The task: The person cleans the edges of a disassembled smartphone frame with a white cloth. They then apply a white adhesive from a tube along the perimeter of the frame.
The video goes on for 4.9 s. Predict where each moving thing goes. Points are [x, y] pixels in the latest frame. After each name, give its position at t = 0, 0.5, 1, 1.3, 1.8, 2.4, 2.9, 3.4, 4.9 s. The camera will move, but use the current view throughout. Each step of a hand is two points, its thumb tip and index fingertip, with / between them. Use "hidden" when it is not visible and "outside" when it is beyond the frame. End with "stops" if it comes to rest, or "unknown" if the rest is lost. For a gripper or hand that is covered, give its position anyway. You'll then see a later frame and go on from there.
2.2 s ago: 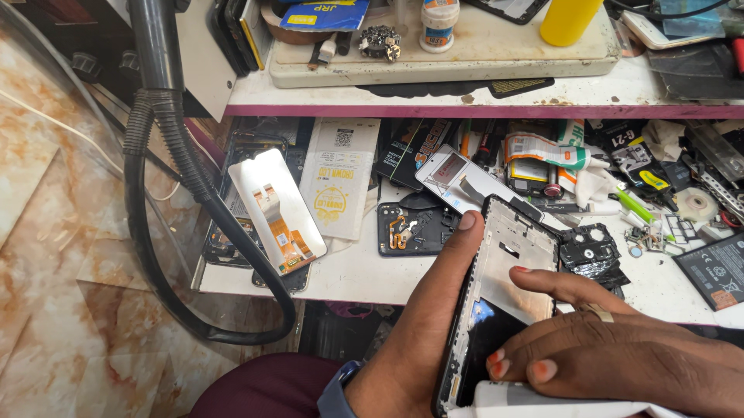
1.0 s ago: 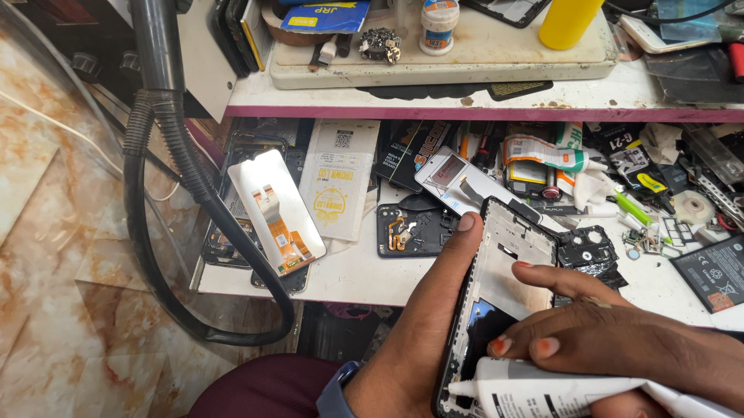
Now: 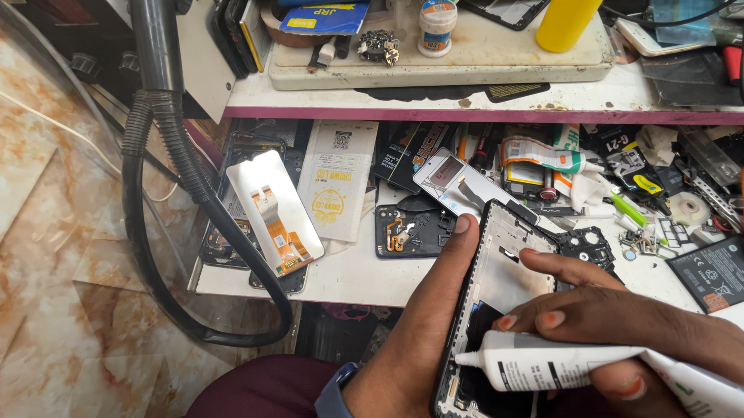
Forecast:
black and silver smartphone frame: [495, 310] [494, 314] [500, 298] [499, 294] [493, 319] [505, 319] [513, 321] [516, 320] [520, 327]
white adhesive tube: [604, 359] [608, 346] [622, 324] [624, 313] [631, 300] [640, 291] [649, 283] [665, 269] [681, 253]
left hand: [464, 223]/[539, 249] [468, 228]/[547, 250] [469, 225]/[550, 259] [468, 224]/[554, 266] [468, 228]/[563, 270] [469, 233]/[553, 302] [475, 230]/[566, 279] [478, 229]/[566, 278] [481, 234]/[568, 277]
right hand: [555, 317]/[534, 266] [572, 320]/[538, 309] [615, 325]/[558, 289] [613, 319]/[559, 285] [621, 305]/[567, 279] [623, 291]/[581, 269] [629, 278]/[583, 254] [631, 262]/[590, 242] [649, 251]/[604, 227]

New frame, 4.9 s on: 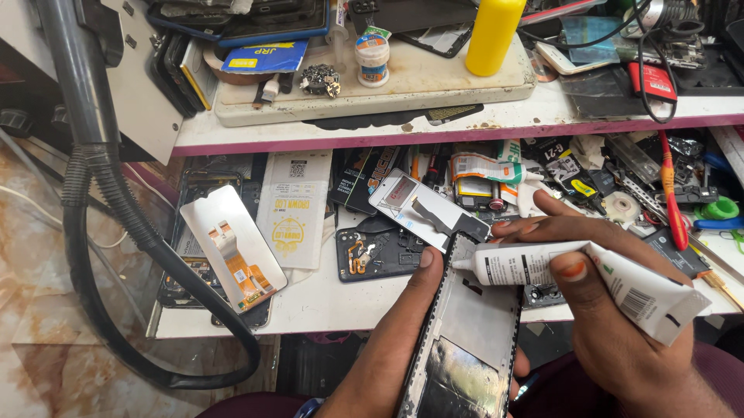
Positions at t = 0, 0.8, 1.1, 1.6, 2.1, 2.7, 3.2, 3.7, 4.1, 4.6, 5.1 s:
white adhesive tube: [588, 258] [600, 245] [605, 244] [609, 242] [611, 241] [609, 240] [634, 210] [605, 298] [596, 318] [608, 283] [608, 271]
left hand: [425, 253]/[507, 286] [431, 256]/[511, 294] [432, 258]/[514, 297] [433, 259]/[514, 298] [435, 260]/[515, 299] [431, 257]/[512, 301] [431, 255]/[512, 300] [424, 255]/[499, 287] [426, 255]/[499, 274] [429, 254]/[508, 296] [431, 256]/[508, 300]
right hand: [559, 259]/[529, 238] [575, 242]/[543, 222] [577, 243]/[544, 221] [583, 234]/[550, 215] [581, 228]/[548, 217] [577, 228]/[548, 212] [640, 208]/[604, 207] [578, 275]/[527, 284] [561, 295]/[510, 302] [578, 270]/[541, 257] [577, 250]/[533, 254]

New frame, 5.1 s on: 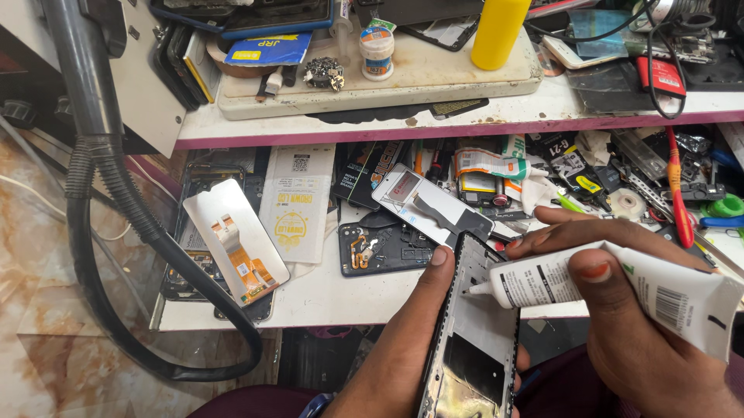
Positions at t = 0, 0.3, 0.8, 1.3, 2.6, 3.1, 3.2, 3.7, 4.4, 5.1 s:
black and silver smartphone frame: [474, 337] [473, 334] [436, 313] [437, 314] [443, 319] [452, 324] [452, 326] [454, 327] [471, 334] [506, 354]
white adhesive tube: [614, 272] [616, 279] [626, 293] [605, 304] [661, 216] [593, 232] [610, 221] [636, 231] [643, 247] [646, 250]
left hand: [433, 254]/[511, 299] [430, 254]/[508, 297] [380, 233]/[464, 262] [380, 232]/[462, 260] [388, 234]/[482, 267] [401, 242]/[507, 277] [406, 243]/[507, 282] [410, 241]/[497, 277] [432, 252]/[519, 297] [464, 271]/[544, 323]
right hand: [582, 250]/[537, 253] [572, 267]/[555, 243] [591, 275]/[542, 292] [563, 290]/[531, 291] [691, 191]/[625, 214] [580, 198]/[564, 195] [606, 192]/[593, 190] [603, 208]/[618, 203] [661, 229]/[677, 220] [625, 223]/[654, 224]

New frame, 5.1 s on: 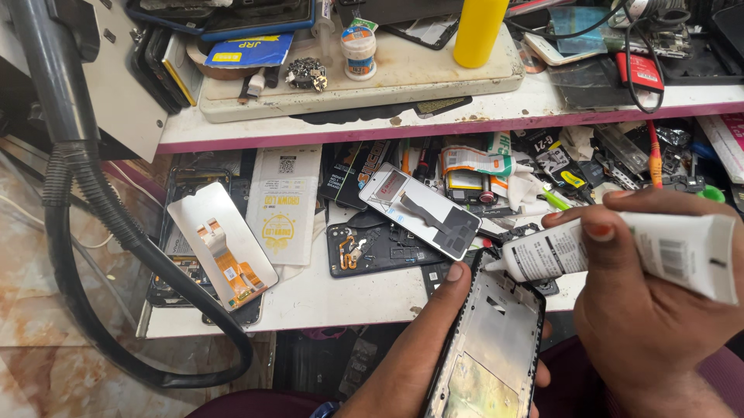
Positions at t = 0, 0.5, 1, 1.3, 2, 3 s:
black and silver smartphone frame: [492, 351] [453, 328] [445, 328] [445, 329] [411, 315] [413, 318]
white adhesive tube: [622, 244] [621, 251] [593, 325] [574, 344] [618, 327] [587, 270]
left hand: [449, 270]/[529, 318] [409, 247]/[496, 285] [393, 251]/[463, 270] [395, 249]/[467, 272] [350, 235]/[444, 253] [356, 236]/[452, 258]
right hand: [601, 219]/[630, 218] [637, 228]/[634, 216] [562, 297]/[575, 274] [537, 316]/[549, 290] [583, 290]/[599, 262] [563, 261]/[583, 237]

